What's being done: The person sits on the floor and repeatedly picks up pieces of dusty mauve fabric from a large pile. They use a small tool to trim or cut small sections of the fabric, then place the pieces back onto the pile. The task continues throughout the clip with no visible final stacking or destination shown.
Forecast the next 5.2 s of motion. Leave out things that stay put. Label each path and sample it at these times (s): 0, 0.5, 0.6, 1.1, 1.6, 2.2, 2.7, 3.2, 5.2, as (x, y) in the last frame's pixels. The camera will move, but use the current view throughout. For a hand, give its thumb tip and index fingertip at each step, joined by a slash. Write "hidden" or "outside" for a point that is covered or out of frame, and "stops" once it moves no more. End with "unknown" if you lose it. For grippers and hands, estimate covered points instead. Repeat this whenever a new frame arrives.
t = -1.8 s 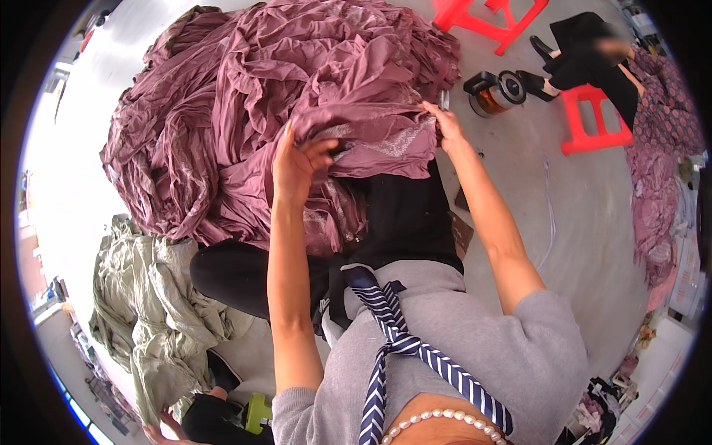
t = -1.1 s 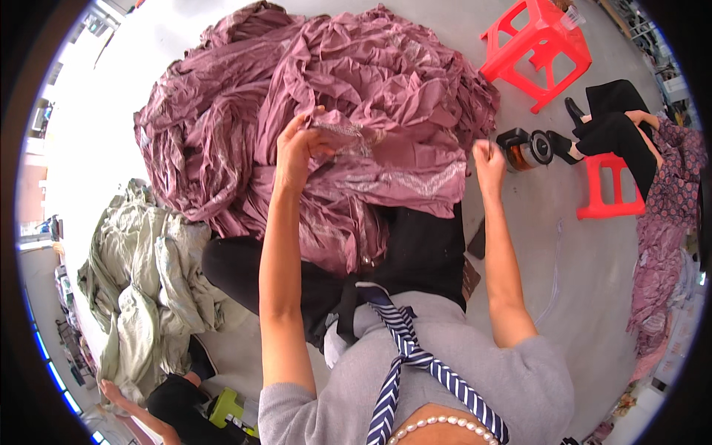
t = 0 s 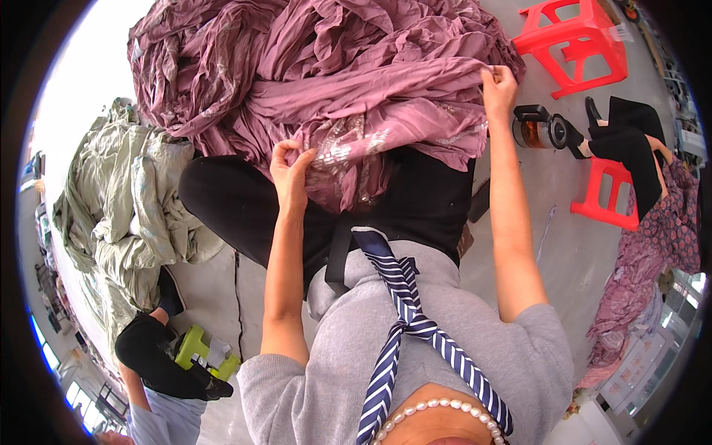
mauve fabric piece with silver trim: (384, 122) (385, 129) (386, 130) (387, 123) (377, 118) (389, 122) (393, 116) (406, 138) (400, 131)
small black thread snips: (492, 71) (491, 76) (491, 82) (469, 95) (440, 112) (467, 97) (483, 101) (478, 144) (434, 108)
left hand: (313, 152)/(298, 149) (283, 149)/(268, 137) (290, 144)/(278, 132) (281, 80)/(273, 61) (420, 137)/(435, 131) (346, 112)/(350, 94) (341, 99)/(342, 79) (378, 131)/(386, 112) (393, 101)/(404, 97)
right hand: (481, 69)/(485, 70) (479, 74)/(482, 73) (482, 80)/(487, 75) (489, 144)/(490, 145) (429, 114)/(427, 119) (446, 99)/(444, 102) (463, 100)/(461, 102) (465, 139)/(476, 132) (415, 104)/(420, 96)

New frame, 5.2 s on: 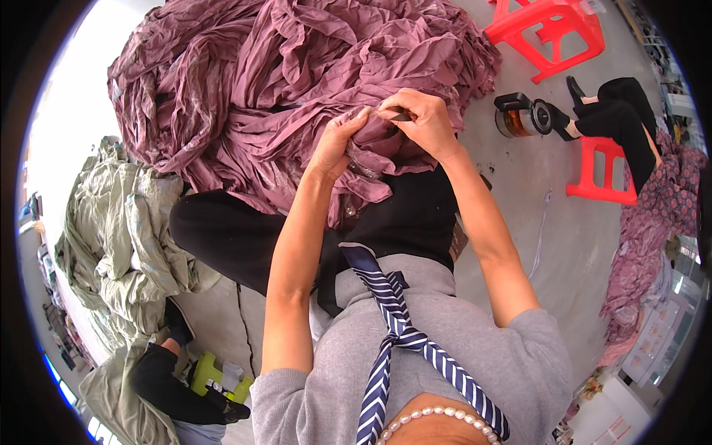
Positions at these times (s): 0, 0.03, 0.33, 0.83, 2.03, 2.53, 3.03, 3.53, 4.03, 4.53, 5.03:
mauve fabric piece with silver trim: (373, 142) (372, 142) (375, 141) (371, 149) (317, 153) (317, 172) (305, 156) (315, 149) (306, 151) (312, 147) (316, 132)
small black thread snips: (403, 115) (403, 113) (416, 102) (394, 113) (430, 1) (342, 154) (341, 150) (352, 140) (354, 127) (373, 109) (381, 61)
left hand: (362, 113)/(373, 107) (364, 113)/(374, 108) (362, 112)/(373, 105) (361, 111)/(372, 105) (263, 189)/(251, 190) (338, 206)/(328, 203) (272, 145)/(280, 135) (301, 143)/(299, 141) (280, 148)/(278, 149) (275, 159)/(269, 152) (276, 147)/(278, 139)
right hand: (383, 114)/(387, 104) (383, 111)/(388, 106) (396, 102)/(401, 94) (389, 123)/(402, 107) (409, 12)/(420, 10) (337, 174)/(343, 174) (321, 167)/(320, 121) (327, 146)/(333, 139) (322, 155)/(340, 152) (345, 110)/(361, 112) (349, 64)/(363, 77)

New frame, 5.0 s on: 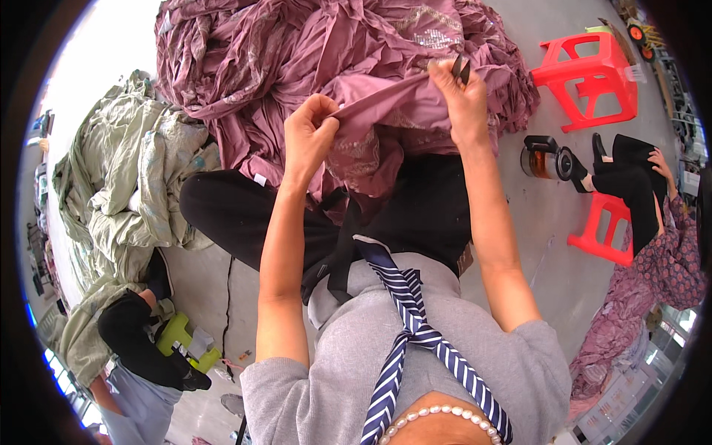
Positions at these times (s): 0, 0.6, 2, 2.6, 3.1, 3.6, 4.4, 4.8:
mauve fabric piece with silver trim: (378, 117) (365, 96) (321, 149) (321, 158) (313, 146) (325, 136) (340, 150) (333, 128)
small black thread snips: (461, 72) (493, 5) (335, 88) hidden hidden hidden hidden hidden
left hand: (331, 120)/(335, 113) (310, 130)/(307, 123) (237, 163)/(249, 157) (285, 129)/(283, 122) (253, 130)/(248, 130) (222, 133)/(207, 122) (323, 141)/(325, 100) (247, 121)/(248, 107)
right hand: (432, 65)/(439, 81) outside (331, 101)/(339, 100) (300, 127)/(307, 114) (358, 138)/(360, 131) (389, 133)/(393, 115) (349, 126)/(344, 111) (412, 112)/(414, 105)

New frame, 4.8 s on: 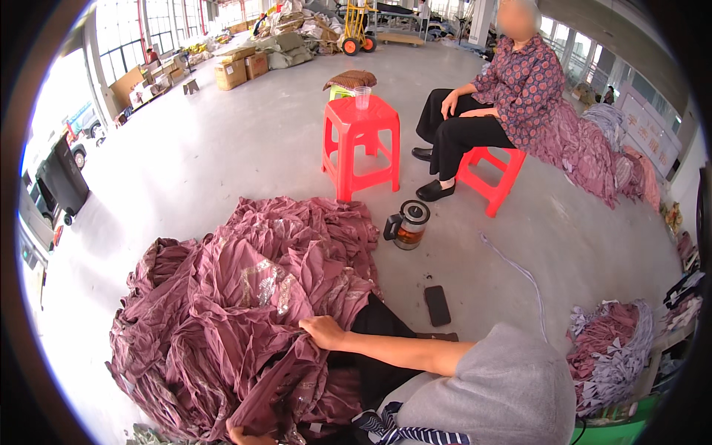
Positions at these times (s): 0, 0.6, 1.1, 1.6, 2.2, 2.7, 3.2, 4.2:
mauve fabric piece with silver trim: (287, 384) (289, 381) (297, 389) (306, 392) (303, 389) (301, 372) (306, 387) (303, 366)
small black thread snips: hidden hidden hidden hidden hidden (334, 314) (336, 333) (295, 293)
left hand: (242, 420)/(234, 412) (240, 442)/(230, 440) (248, 441)/(234, 435) (284, 398)/(275, 385) (270, 390)/(269, 397) (246, 410)/(240, 413) (254, 428)/(254, 431) (308, 381)/(297, 381)
right hand: (309, 330)/(305, 327) (311, 349)/(315, 349) (332, 364)/(324, 360) (329, 380)/(316, 379) (319, 359)/(314, 359) (331, 328)/(332, 325) (329, 337)/(329, 339) (287, 297)/(290, 303)

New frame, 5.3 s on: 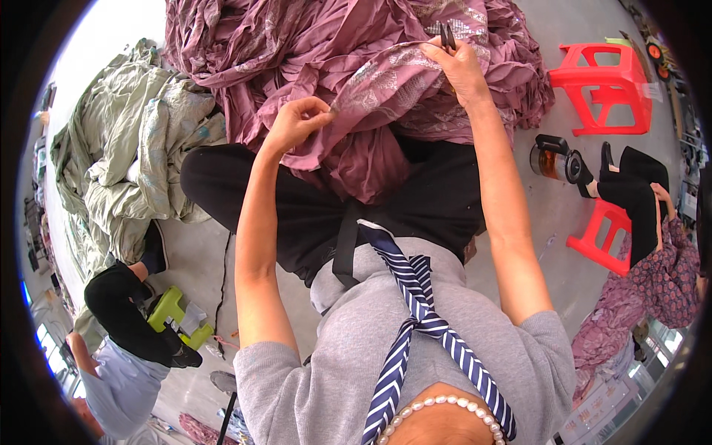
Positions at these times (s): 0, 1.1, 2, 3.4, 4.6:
mauve fabric piece with silver trim: (367, 111) (366, 103) (355, 134) (374, 131) (376, 111)
small black thread snips: (447, 40) (494, 70) (518, 84) (406, 131) (453, 139)
left hand: (330, 116)/(327, 114) (289, 103)/(291, 99) (357, 160)/(338, 142) (349, 77)/(371, 76) (332, 80)/(323, 73)
right hand: (421, 47)/(420, 48) (472, 62)/(473, 64) (496, 73)/(500, 71) (376, 125)/(384, 112) (444, 115)/(445, 103)

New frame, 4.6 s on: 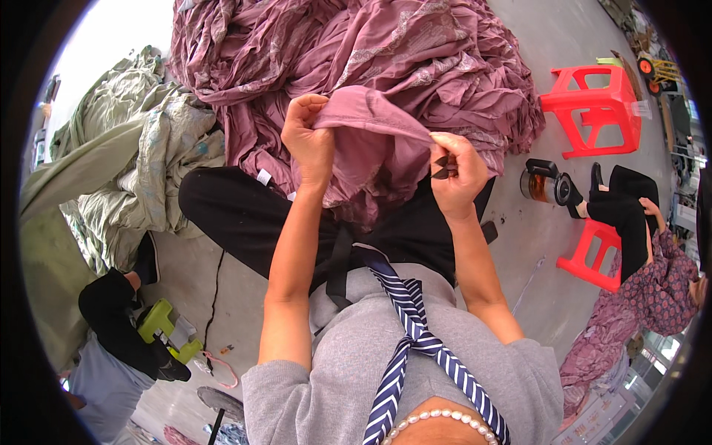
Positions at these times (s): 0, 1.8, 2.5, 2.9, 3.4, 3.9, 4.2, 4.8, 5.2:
mauve fabric piece with silver trim: (373, 139) (379, 139) (359, 136) (378, 137) (379, 121) (359, 123) (376, 114) (380, 131) (390, 123)
small black thread snips: (445, 167) (471, 118) (552, 120) (424, 144) (484, 123) (496, 112) (478, 111) (490, 115) (527, 111)
left hand: (332, 107)/(323, 100) (370, 165)/(348, 134) (259, 124)/(256, 116) (365, 121)/(369, 102) (292, 152)/(293, 128) (236, 134)/(229, 133) (291, 114)/(295, 99) (361, 150)/(358, 136) (331, 160)/(330, 153)
right hand: (436, 144)/(438, 133) (424, 113)/(431, 101) (536, 107)/(536, 105) (421, 142)/(440, 108) (470, 116)/(470, 101) (477, 105)/(481, 98) (470, 113)/(477, 97) (473, 104)/(469, 90) (512, 100)/(510, 90)

